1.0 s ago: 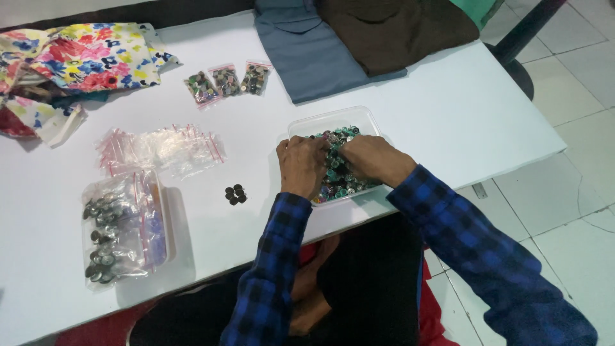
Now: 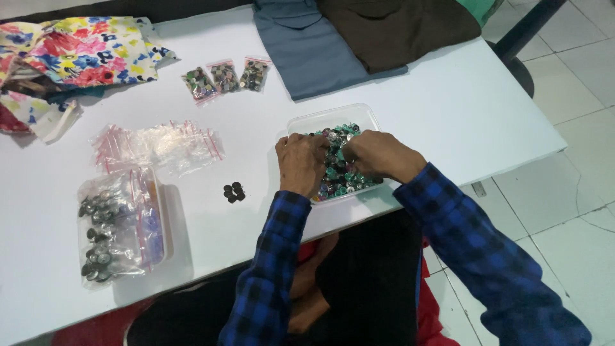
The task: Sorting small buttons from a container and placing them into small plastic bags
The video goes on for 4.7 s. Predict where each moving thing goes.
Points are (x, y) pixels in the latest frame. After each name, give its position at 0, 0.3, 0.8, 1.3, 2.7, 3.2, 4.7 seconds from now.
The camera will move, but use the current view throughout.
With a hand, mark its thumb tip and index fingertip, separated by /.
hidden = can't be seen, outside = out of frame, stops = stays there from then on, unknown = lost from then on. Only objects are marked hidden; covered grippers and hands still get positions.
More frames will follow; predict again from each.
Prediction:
small dark button: hidden hidden (333, 140) (292, 159) (244, 205) stops
left hand: (322, 154)/(325, 148) (321, 156)/(327, 147) (325, 146)/(330, 144) (276, 169)/(276, 165) (222, 218)/(217, 212) (223, 217)/(206, 194) (220, 204)/(202, 175)
right hand: (355, 166)/(352, 161) (353, 160)/(349, 156) (336, 145)/(333, 142) (287, 171)/(279, 156) (236, 211)/(239, 193) (235, 209)/(233, 184) (203, 168)/(218, 151)

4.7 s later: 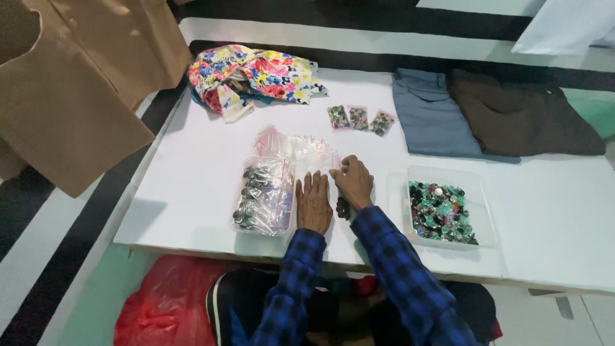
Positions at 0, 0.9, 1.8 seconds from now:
small clear zip bag with red strip: (330, 161) (343, 159) (367, 164)
left hand: (327, 205)/(326, 177) (325, 185)/(317, 166) (376, 167)/(368, 166)
right hand: (330, 171)/(343, 164) (347, 163)/(352, 156) (376, 165)/(371, 162)

